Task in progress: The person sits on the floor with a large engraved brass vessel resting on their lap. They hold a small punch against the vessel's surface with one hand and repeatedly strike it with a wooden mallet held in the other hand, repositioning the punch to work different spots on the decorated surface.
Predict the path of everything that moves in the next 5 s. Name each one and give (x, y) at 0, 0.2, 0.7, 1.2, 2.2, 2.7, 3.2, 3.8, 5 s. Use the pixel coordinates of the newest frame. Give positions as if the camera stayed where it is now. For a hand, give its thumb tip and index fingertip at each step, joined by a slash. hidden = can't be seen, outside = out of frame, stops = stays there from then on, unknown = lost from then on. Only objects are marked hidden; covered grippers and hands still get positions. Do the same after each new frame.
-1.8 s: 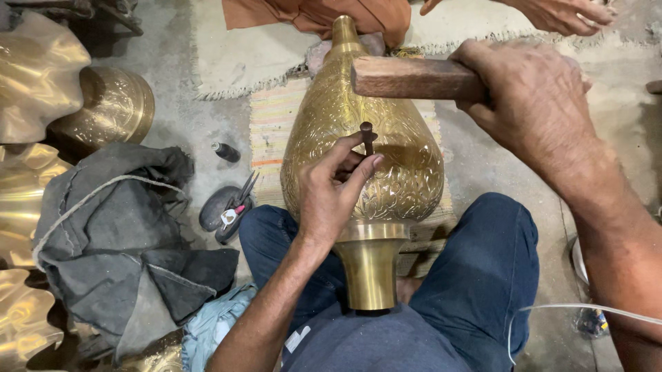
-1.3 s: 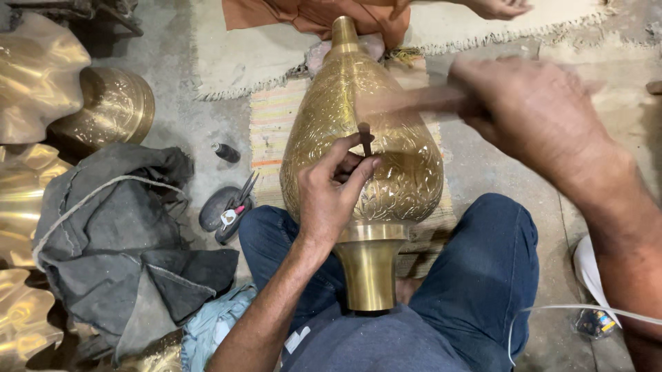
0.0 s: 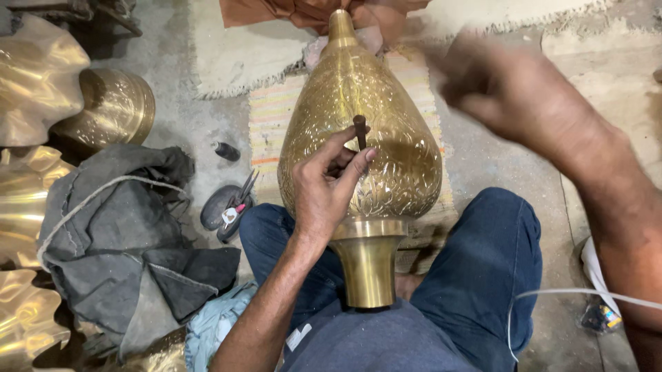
small dark metal punch: (361, 135) (363, 136) (365, 137) (364, 139) (365, 133) (365, 133) (366, 131) (365, 131) (383, 134)
wooden mallet stick: (450, 62) (455, 44) (448, 49) (433, 114) (441, 92) (494, 52) (444, 85) (458, 52) (512, 86)
left hand: (368, 155)/(356, 132) (367, 155)/(357, 132) (370, 158)/(360, 131) (366, 154)/(358, 132) (370, 154)/(360, 132) (371, 153)/(362, 128) (371, 150)/(361, 126) (366, 150)/(357, 124) (377, 162)/(380, 136)
right hand: (447, 98)/(455, 65) (454, 95)/(457, 74) (451, 107)/(464, 87) (446, 124)/(446, 107) (449, 101)/(457, 82) (447, 82)/(458, 68) (461, 100)/(468, 78) (456, 109)/(461, 88) (464, 111)/(477, 109)

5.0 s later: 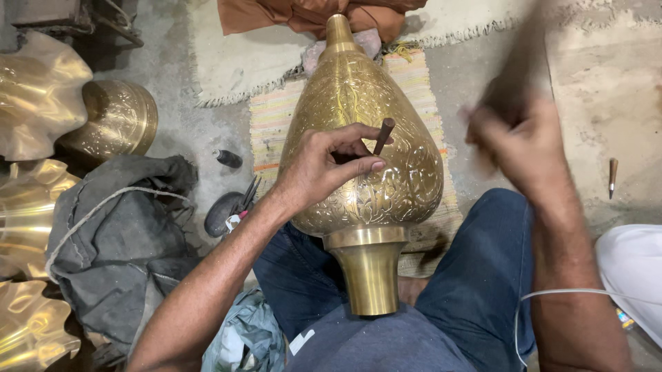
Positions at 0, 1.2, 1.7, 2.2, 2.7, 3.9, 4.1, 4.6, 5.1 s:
small dark metal punch: (382, 139) (387, 139) (378, 127) (377, 134) (384, 133) (384, 138) (388, 136) (390, 138) (336, 120)
wooden mallet stick: (512, 88) (513, 124) (452, 155) (456, 120) (451, 119) (444, 123) (447, 119) (492, 110) (446, 103)
left hand: (376, 168)/(379, 141) (381, 164)/(385, 135) (374, 149)/(379, 125) (374, 162)/(378, 139) (379, 160)/(382, 135) (378, 161)/(384, 132) (380, 160)/(382, 132) (381, 162)/(388, 133) (352, 142)/(347, 124)
right hand: (464, 114)/(476, 112) (470, 154)/(486, 141) (460, 187)/(469, 160) (456, 147)/(473, 116) (464, 138)/(478, 125) (459, 145)/(474, 127) (459, 137)/(475, 120) (475, 143)/(482, 121) (463, 143)/(472, 121)

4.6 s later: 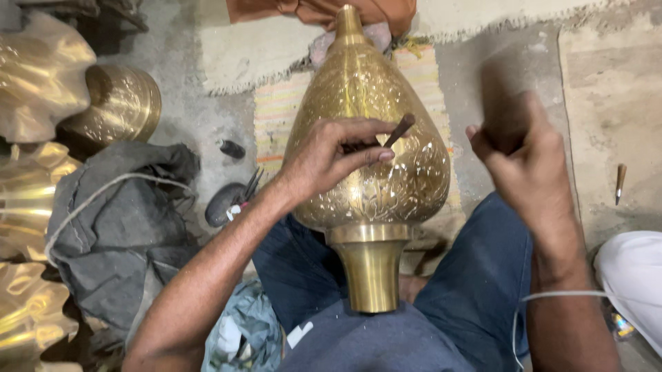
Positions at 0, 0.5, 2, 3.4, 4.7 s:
small dark metal punch: (397, 133) (343, 112) (349, 139) (352, 135) (350, 131)
wooden mallet stick: (504, 109) (456, 100) (392, 68) (395, 70) (402, 71)
left hand: (387, 157)/(396, 128) (358, 136)/(354, 118) (359, 150)/(343, 133) stops
right hand: (484, 142)/(493, 119) (472, 141)/(481, 119) (419, 45)/(420, 30) (416, 63)/(415, 40) (431, 68)/(428, 46)

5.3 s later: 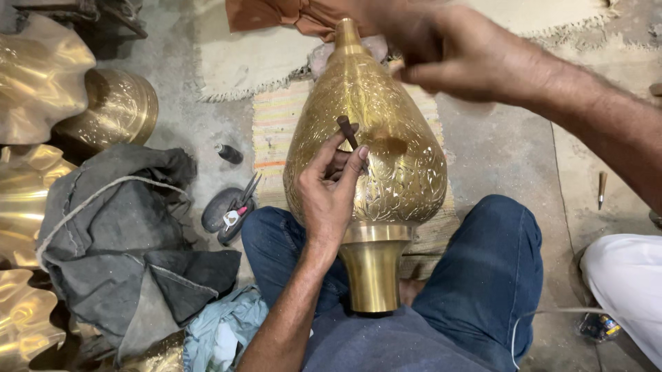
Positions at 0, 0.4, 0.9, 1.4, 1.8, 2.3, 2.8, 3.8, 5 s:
small dark metal punch: (351, 136) (353, 136) (355, 137) (356, 139) (356, 143) (243, 187) (263, 190) (367, 122) (384, 117)
wooden mallet stick: (409, 31) (402, 78) (398, 59) (396, 67) (400, 72) (472, 161) (465, 161) (439, 122) (477, 62)
left hand: (362, 153)/(349, 134) (363, 153)/(347, 135) (363, 154)/(352, 137) (364, 157)/(354, 140) (363, 159)/(353, 141) (251, 186)/(260, 185) (271, 192)/(277, 190) (374, 142)/(369, 124) (383, 141)/(384, 124)
right hand: (413, 86)/(403, 59) (423, 81)/(421, 62) (427, 90)/(420, 65) (425, 94)/(432, 68) (437, 98)/(440, 72) (449, 144)/(439, 143) (439, 143)/(439, 164) (457, 146)/(465, 122) (457, 100)/(474, 88)

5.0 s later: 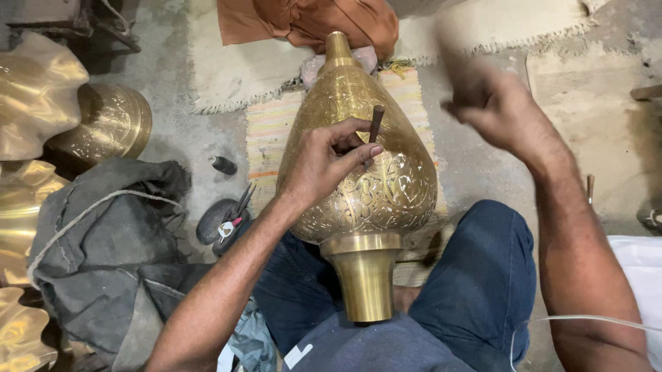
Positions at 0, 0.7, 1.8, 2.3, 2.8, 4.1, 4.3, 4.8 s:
small dark metal punch: (374, 127) (377, 127) (380, 129) (384, 133) (390, 144) stops
wooden mallet stick: (463, 72) (494, 70) (495, 81) (492, 76) (490, 116) (495, 102) (482, 121) (481, 109)
left hand: (375, 150)/(375, 133) (380, 148)/(379, 130) (380, 148)/(379, 127) (382, 152)/(381, 130) (385, 163)/(387, 144) stops
right hand: (446, 109)/(461, 97) (458, 97)/(465, 97) (461, 106)/(467, 101) (461, 120)/(468, 114) (464, 152)/(477, 141) (456, 142)/(465, 140) (455, 139)/(480, 126) (457, 148)/(472, 134)

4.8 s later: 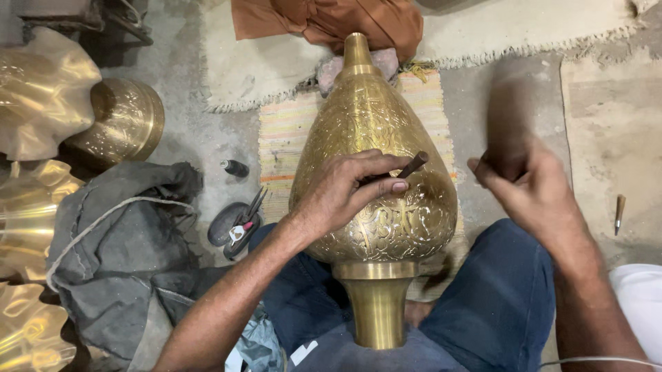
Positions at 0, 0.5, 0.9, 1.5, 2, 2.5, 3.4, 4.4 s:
small dark metal punch: (410, 168) (362, 164) stops
wooden mallet stick: (509, 129) (435, 154) (420, 54) (407, 64) (423, 41) (403, 57) (401, 69) (402, 76)
left hand: (399, 190)/(406, 166) (374, 183)/(360, 164) (372, 181)/(363, 169) stops
right hand: (480, 168)/(497, 155) (462, 163)/(463, 147) (435, 100)/(442, 75) (436, 104)/(442, 73) (430, 86)/(444, 53) (433, 108)/(436, 78) (417, 108)/(404, 66) (420, 120)/(414, 89)

